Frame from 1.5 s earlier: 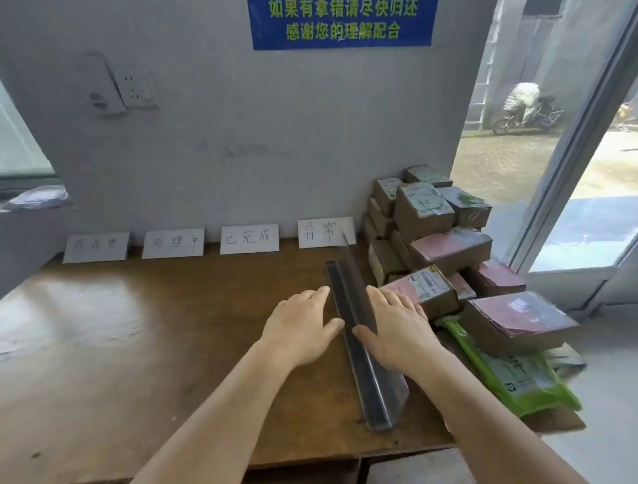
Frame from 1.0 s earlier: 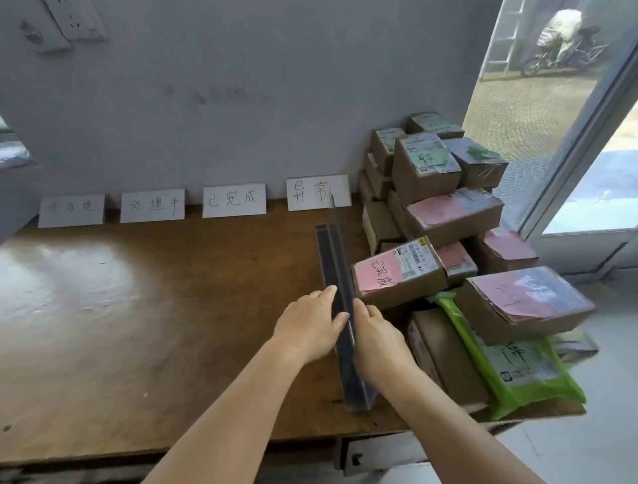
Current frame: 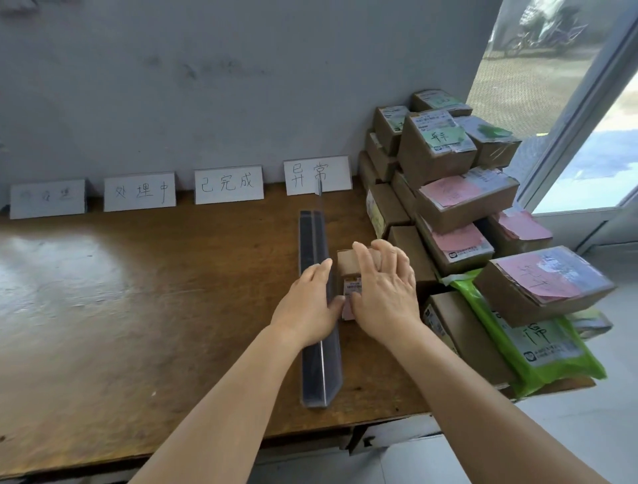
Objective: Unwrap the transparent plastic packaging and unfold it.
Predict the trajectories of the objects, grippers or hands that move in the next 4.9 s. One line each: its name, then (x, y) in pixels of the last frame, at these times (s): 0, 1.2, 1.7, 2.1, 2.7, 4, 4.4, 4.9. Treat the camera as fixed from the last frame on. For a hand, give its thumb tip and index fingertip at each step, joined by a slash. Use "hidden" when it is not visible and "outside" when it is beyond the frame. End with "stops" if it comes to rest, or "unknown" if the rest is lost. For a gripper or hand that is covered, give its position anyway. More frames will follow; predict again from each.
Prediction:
small cardboard box with pink 已完成 note: (351, 279) (454, 216) (486, 226) (480, 229) (486, 232) stops
clear plastic divider with black strip: (319, 304) (320, 266) (320, 266) (320, 266) (316, 308) (315, 308) (321, 305) (329, 304)
left hand: (344, 295)/(330, 252) (433, 240)/(398, 207) (477, 233)/(455, 222) (471, 246)/(453, 226) (324, 286)/(310, 256) (317, 288)/(310, 266) (331, 281)/(331, 259) (329, 288)/(325, 249)
right hand: (351, 286)/(355, 238) (489, 184)/(507, 175) (519, 203)/(529, 209) (513, 219)/(544, 195) (367, 270)/(376, 236) (329, 314)/(328, 290) (336, 314)/(338, 268) (365, 307)/(357, 265)

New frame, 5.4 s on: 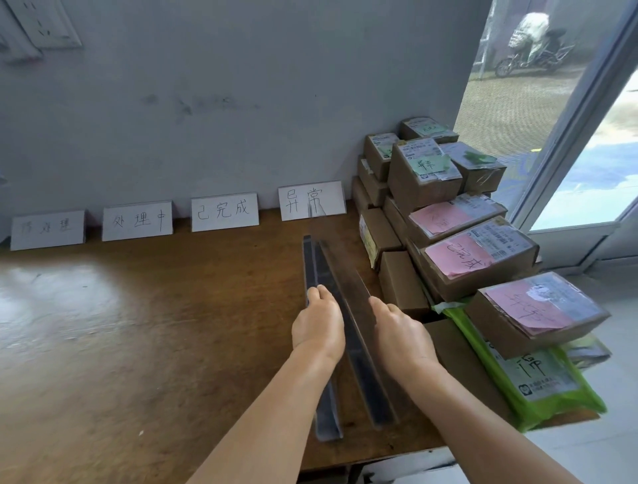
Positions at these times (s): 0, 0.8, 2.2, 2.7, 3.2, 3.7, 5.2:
clear plastic divider with black strip: (361, 329) (375, 294) (362, 293) stops
clear plastic divider with black strip: hidden hidden hidden (267, 351) (202, 348) (220, 308) (230, 297)
clear plastic divider with black strip: (319, 334) (322, 334) (321, 331) (244, 352) (191, 357) (194, 350) (196, 346)
left hand: (327, 324)/(319, 276) (328, 321)/(325, 274) (313, 305)/(312, 313) (226, 334)/(238, 331) (151, 326)/(165, 319) (166, 325)/(172, 291) (170, 319)/(175, 298)
right hand: (375, 324)/(369, 290) (394, 288)/(389, 273) (330, 329)/(329, 294) (296, 332)/(290, 298) (253, 323)/(253, 299) (260, 291)/(261, 276) (183, 332)/(189, 300)

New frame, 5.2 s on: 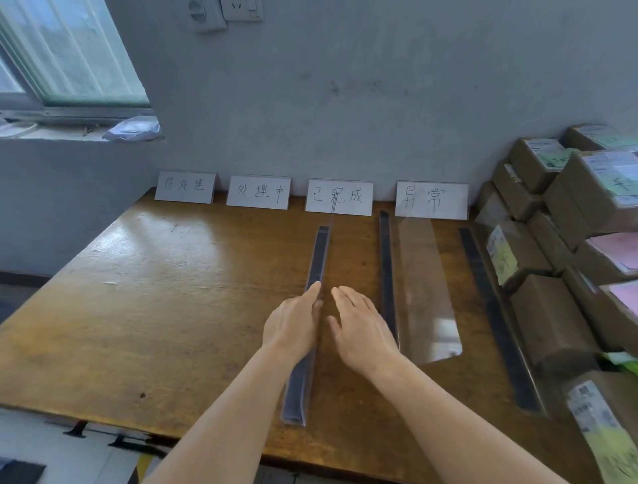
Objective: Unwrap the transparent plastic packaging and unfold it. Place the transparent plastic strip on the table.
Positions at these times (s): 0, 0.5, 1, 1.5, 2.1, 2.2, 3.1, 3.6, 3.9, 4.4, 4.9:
clear plastic divider with black strip: (417, 284) (417, 284) (427, 294) (411, 299) (399, 294) (398, 290) stops
clear plastic divider with black strip: (309, 321) (316, 320) (316, 320) (316, 320) (307, 313) (304, 314) (300, 315) (301, 316) (304, 317) (302, 320) (248, 315)
left hand: (316, 294)/(317, 274) (340, 293)/(337, 260) (399, 350)/(388, 305) (378, 353)/(379, 324) (327, 345)/(306, 316) (317, 341)/(301, 315) (309, 345)/(297, 326) (321, 343)/(305, 329) (321, 328)/(307, 295) (254, 326)/(262, 314) (219, 322)/(229, 323)
right hand: (330, 310)/(334, 280) (362, 311)/(363, 281) (440, 357)/(455, 317) (428, 316)/(435, 280) (419, 310)/(427, 269) (415, 307)/(424, 265) (416, 301)/(427, 258) (405, 293)/(431, 261) (391, 299)/(418, 263) (307, 343)/(326, 307) (238, 311)/(258, 283)

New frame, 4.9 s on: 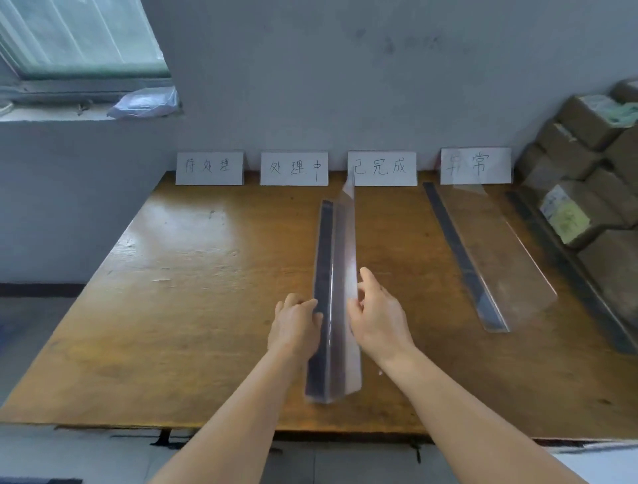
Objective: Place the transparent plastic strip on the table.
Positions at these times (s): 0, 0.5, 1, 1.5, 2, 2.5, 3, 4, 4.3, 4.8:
clear plastic divider with black strip: hidden hidden hidden (343, 293) (357, 284) (353, 265) (352, 258) (355, 256) (355, 255) (353, 246)
clear plastic divider with black strip: (334, 297) (320, 300) (322, 300) (317, 299) (282, 292) (283, 282) stops
left hand: (316, 308)/(320, 308) (341, 291)/(343, 295) (332, 287)/(342, 286) (313, 279)/(321, 276) (279, 274)/(290, 269) (282, 269)/(287, 255) (282, 265)/(280, 235) (289, 260)/(284, 237) (285, 259)/(283, 240) (282, 264)/(283, 258)
right hand: (353, 293)/(362, 262) (353, 298)/(337, 278) (337, 284)/(336, 274) (348, 293)/(346, 265) (371, 271)/(367, 240) (369, 246)/(365, 222) (361, 241)/(364, 216) (356, 245)/(372, 218) (352, 248)/(375, 217) (291, 270)/(297, 236)

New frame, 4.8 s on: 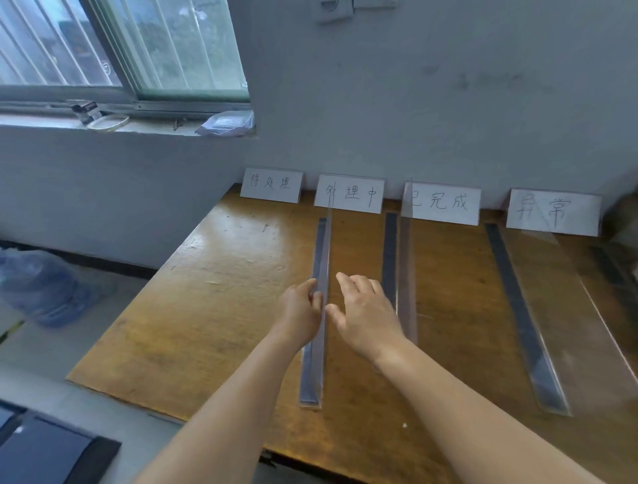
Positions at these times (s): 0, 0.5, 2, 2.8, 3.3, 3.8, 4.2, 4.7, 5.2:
clear plastic divider with black strip: hidden (306, 298) (277, 273) (268, 270) (271, 263) stops
clear plastic divider with black strip: (317, 309) (263, 313) (203, 304) (203, 305) (146, 271) (116, 237) (159, 241) (205, 278) (199, 285)
left hand: (319, 289)/(322, 283) (231, 295)/(243, 294) (162, 280)/(184, 266) (169, 274)/(179, 273) (88, 296)/(87, 276) (40, 219)/(39, 220) (93, 211)/(107, 193) (160, 249)/(180, 242) (163, 245)/(179, 237)
right hand: (327, 298)/(338, 265) (305, 310)/(303, 287) (264, 279)/(269, 252) (235, 264)/(254, 237) (145, 247)/(148, 222) (101, 208)/(104, 216) (121, 191)/(128, 197) (166, 231)/(165, 242) (115, 289)/(154, 250)

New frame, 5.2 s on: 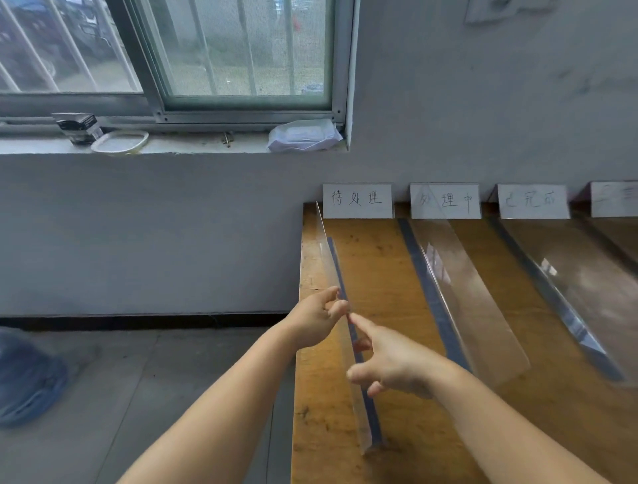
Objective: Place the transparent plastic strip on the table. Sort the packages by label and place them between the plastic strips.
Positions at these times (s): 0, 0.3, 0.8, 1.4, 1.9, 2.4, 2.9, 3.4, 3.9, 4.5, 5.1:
clear plastic divider with black strip: (349, 334) (346, 324) (342, 314) (340, 308) (341, 307) (338, 308) (338, 308) hidden hidden hidden hidden
left hand: (348, 299)/(339, 284) (346, 291)/(337, 272) (336, 282)/(335, 261) (337, 283)/(328, 260) (343, 288)/(326, 264) (412, 303)/(405, 256) outside outside outside outside outside
right hand: (344, 375)/(344, 308) (341, 341)/(342, 295) (334, 345)/(331, 315) (320, 343)/(336, 305) (325, 342)/(349, 304) (415, 323)/(438, 281) outside outside outside outside outside

